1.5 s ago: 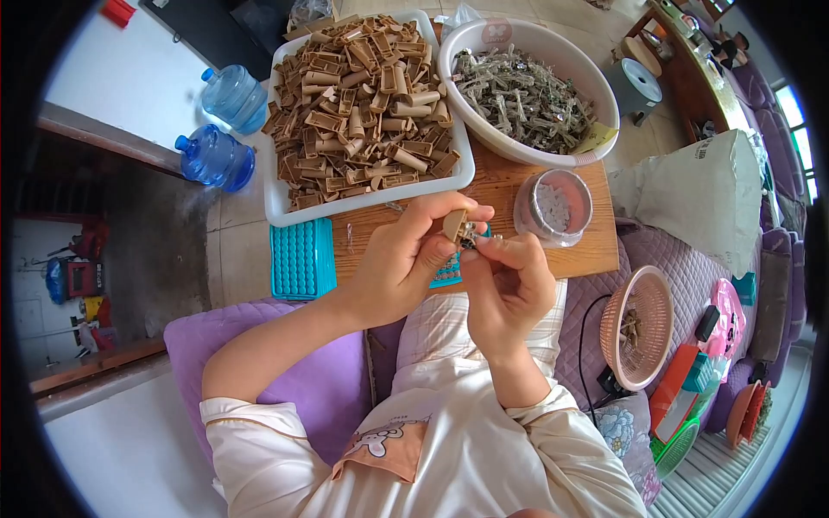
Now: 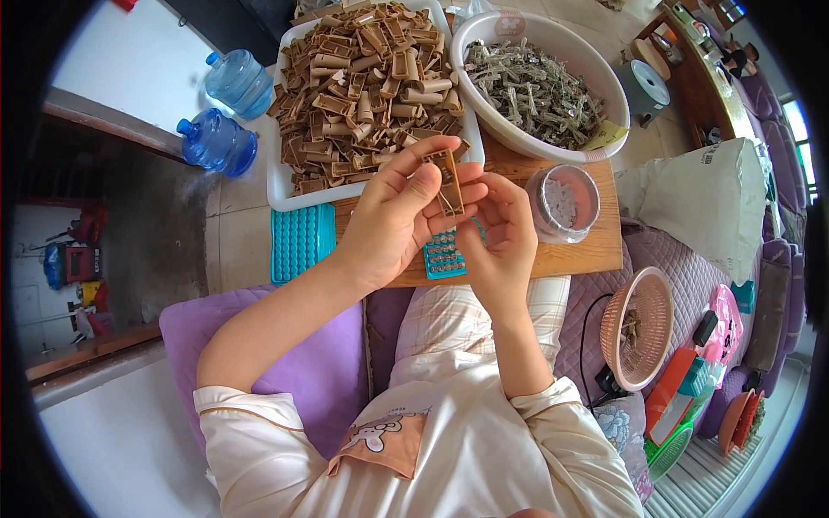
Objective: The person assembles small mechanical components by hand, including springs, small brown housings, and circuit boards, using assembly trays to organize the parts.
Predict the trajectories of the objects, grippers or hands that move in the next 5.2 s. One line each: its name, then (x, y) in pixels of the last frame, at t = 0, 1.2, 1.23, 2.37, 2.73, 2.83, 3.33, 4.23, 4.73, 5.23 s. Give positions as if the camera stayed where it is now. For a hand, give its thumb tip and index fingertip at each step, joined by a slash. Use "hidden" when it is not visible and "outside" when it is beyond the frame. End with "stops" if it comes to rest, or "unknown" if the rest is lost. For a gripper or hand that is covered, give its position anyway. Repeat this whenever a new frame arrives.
brown plastic housing half: (444, 183) (450, 213) (451, 213) (437, 271) (450, 286) (448, 284) (441, 276) (453, 283) (444, 283) (436, 277)
small circuit board with LED strip: (444, 177) (453, 207) (453, 207) (439, 263) (454, 275) (452, 274) (444, 266) (457, 272) (447, 274) (439, 267)
left hand: (424, 158)/(449, 140) (452, 200)/(466, 183) (453, 202)/(467, 185) (441, 266)/(450, 252) (455, 282)/(465, 265) (453, 281)/(463, 265) (445, 268)/(458, 257) (457, 280)/(469, 262) (449, 284)/(461, 267) (442, 271)/(454, 263)
right hand: (460, 218)/(477, 179) (462, 214)/(458, 186) (464, 215)/(460, 187) (471, 228)/(468, 215) (476, 237)/(474, 230) (478, 253)/(480, 244) (466, 276)/(465, 263) (470, 262)/(473, 258) (462, 279)/(466, 269) (478, 266)/(479, 251)

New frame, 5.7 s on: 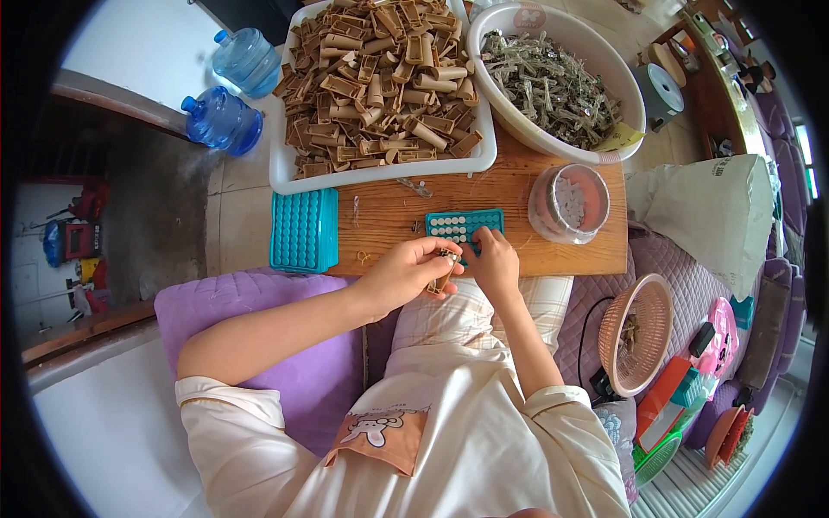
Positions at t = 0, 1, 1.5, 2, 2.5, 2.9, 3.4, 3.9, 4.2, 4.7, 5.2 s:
brown plastic housing half: (440, 271) (440, 261) (448, 269) (449, 273) (452, 271) (450, 264) (442, 255) (446, 253) (453, 246) (439, 213) (439, 213)
small circuit board with LED strip: (444, 262) (442, 259) (454, 257) (454, 264) (455, 270) (453, 259) (446, 244) (449, 243) (457, 238) (445, 220) (446, 218)
brown plastic housing half: hidden hidden hidden hidden hidden hidden hidden (480, 157) (483, 160) (472, 218) (455, 224)
silver button battery: hidden hidden (480, 253) (463, 270) hidden hidden hidden hidden hidden hidden hidden
left hand: (450, 261)/(460, 255) (445, 238)/(458, 240) (459, 260)/(470, 251) (458, 274)/(468, 257) (454, 281)/(458, 262) (461, 267)/(470, 259) (451, 246)/(463, 241) (444, 239)/(460, 226) (452, 243)/(465, 214) (443, 228)/(448, 200) (441, 223)/(443, 196)
right hand: (467, 247)/(479, 243) (475, 250)/(479, 247) (484, 256)/(485, 250) (466, 272)/(472, 266) (458, 279)/(468, 271) (471, 259)/(476, 240) (486, 151)/(475, 135) (492, 177)/(489, 165) (494, 176)/(494, 163) (463, 241)/(466, 222) (432, 245)/(443, 227)

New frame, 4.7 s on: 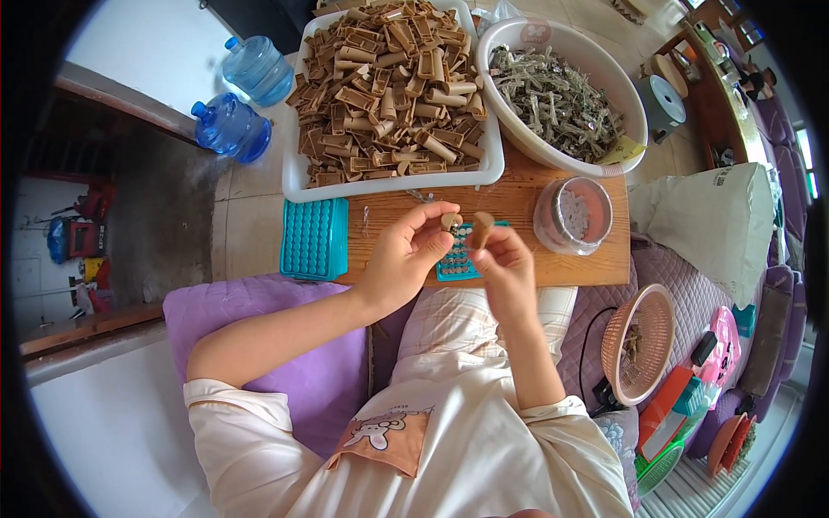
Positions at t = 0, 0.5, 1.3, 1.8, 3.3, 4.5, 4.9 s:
brown plastic housing half: (449, 224) (450, 223) (453, 230) (454, 230) (483, 267) (486, 257) (474, 250)
small circuit board with LED strip: (455, 231) (456, 228) hidden hidden (509, 229) (484, 211) (482, 233)
brown plastic housing half: (481, 229) (464, 235) (464, 234) (463, 237) (483, 274) (491, 262) (479, 255)
left hand: (454, 237)/(458, 211) (451, 233)/(454, 207) (455, 243)/(461, 214) (456, 244)/(462, 215) (479, 293)/(475, 260) (482, 317)/(478, 240) (470, 277)/(476, 231)
right hand: (471, 251)/(475, 233) (442, 255)/(453, 237) (446, 256)/(459, 248) (444, 259)/(463, 254) (499, 276)/(501, 262) (477, 280)/(463, 260) (504, 253)/(480, 252)

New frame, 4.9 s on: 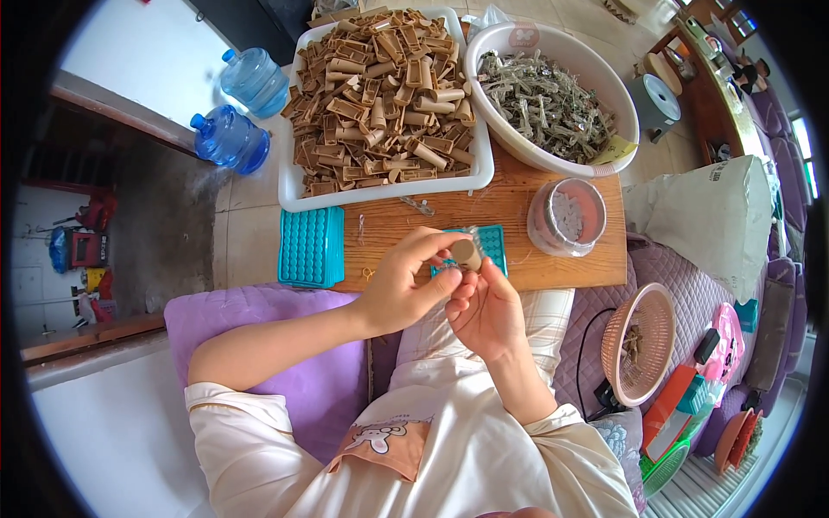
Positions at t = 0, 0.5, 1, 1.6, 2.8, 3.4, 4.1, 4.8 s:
brown plastic housing half: (465, 254) (434, 245) (444, 268) (443, 273) (436, 270) (433, 269) (440, 273) (489, 289)
small circuit board with LED strip: (473, 237) (456, 269) (454, 304) (443, 311) hidden (433, 316) hidden hidden
brown plastic housing half: (470, 259) (439, 245) (449, 269) (448, 275) (441, 271) (439, 272) (445, 275) (492, 292)
left hand: (461, 280)/(466, 235) (423, 233)/(444, 239) (439, 253)/(454, 263) (439, 259)/(451, 268) (432, 252)/(450, 271) (430, 251)/(454, 264) (442, 251)/(457, 265) (467, 271)/(473, 272)
right hand: (496, 256)/(472, 256) (473, 294)/(452, 304) (566, 206)/(566, 197) (572, 202)/(573, 196) (483, 259)/(483, 247) (469, 266)/(469, 264) (466, 269)/(469, 267) (527, 305)/(529, 278)

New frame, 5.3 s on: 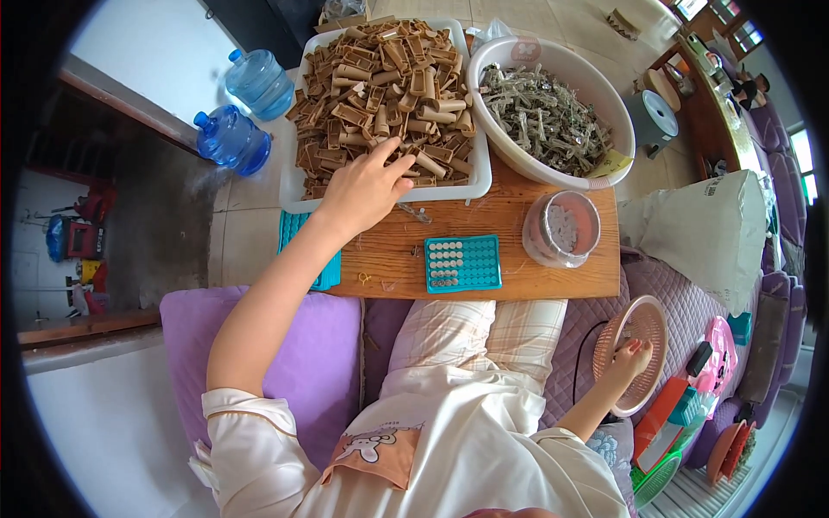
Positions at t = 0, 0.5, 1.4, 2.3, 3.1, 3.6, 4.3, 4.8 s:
brown plastic housing half: hidden hidden hidden (428, 188) (438, 232) (446, 244) (449, 242) (423, 225)
small circuit board with LED strip: hidden hidden (612, 95) (556, 181) (529, 217) (495, 244) (492, 250) (490, 242)
left hand: (407, 182)/(409, 158) (408, 170)/(398, 141) (403, 158)/(406, 145) (453, 186)/(453, 188) (470, 236)/(473, 228) (494, 266)/(480, 241) (483, 262)/(484, 239) (422, 195)/(450, 202)
right hand: (649, 342)/(648, 340) (590, 152)/(594, 142) (620, 94)/(617, 88) (547, 191)/(562, 160) (527, 223)/(546, 202) (495, 252)/(511, 217) (497, 258)/(503, 235) (484, 258)/(497, 243)

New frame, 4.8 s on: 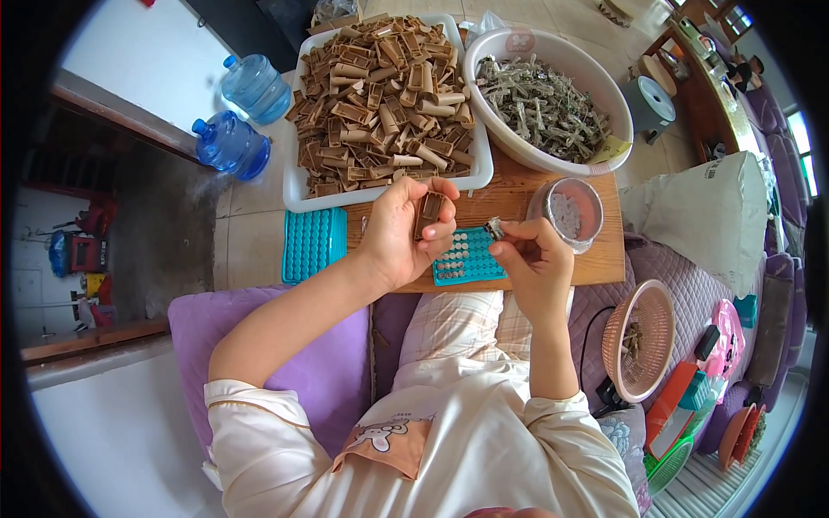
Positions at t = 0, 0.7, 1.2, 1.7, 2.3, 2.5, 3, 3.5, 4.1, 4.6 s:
brown plastic housing half: (429, 215) (483, 223) (470, 212) (467, 216) (464, 223) (470, 225) (453, 254) (439, 267) (449, 279) (441, 283)
small circuit board with LED strip: (495, 229) (496, 227) (471, 211) (466, 211) (465, 216) (470, 224) (460, 242) (443, 255) (455, 270) (447, 272)
left hand: (426, 185)/(454, 191) (490, 252)/(494, 208) (483, 225)/(487, 194) (468, 205)/(478, 186) (469, 222)/(476, 201) (471, 233)/(478, 210) (460, 251)/(470, 233) (446, 264)/(452, 251) (455, 276)/(465, 261) (447, 274)/(459, 269)
right hand: (490, 245)/(502, 230) (498, 240)/(510, 230) (482, 240)/(486, 220) (478, 248)/(493, 215) (469, 255)/(471, 217) (461, 244)/(468, 214) (479, 249)/(481, 222) (470, 255)/(474, 240) (469, 271)/(478, 261) (486, 244)/(490, 229)

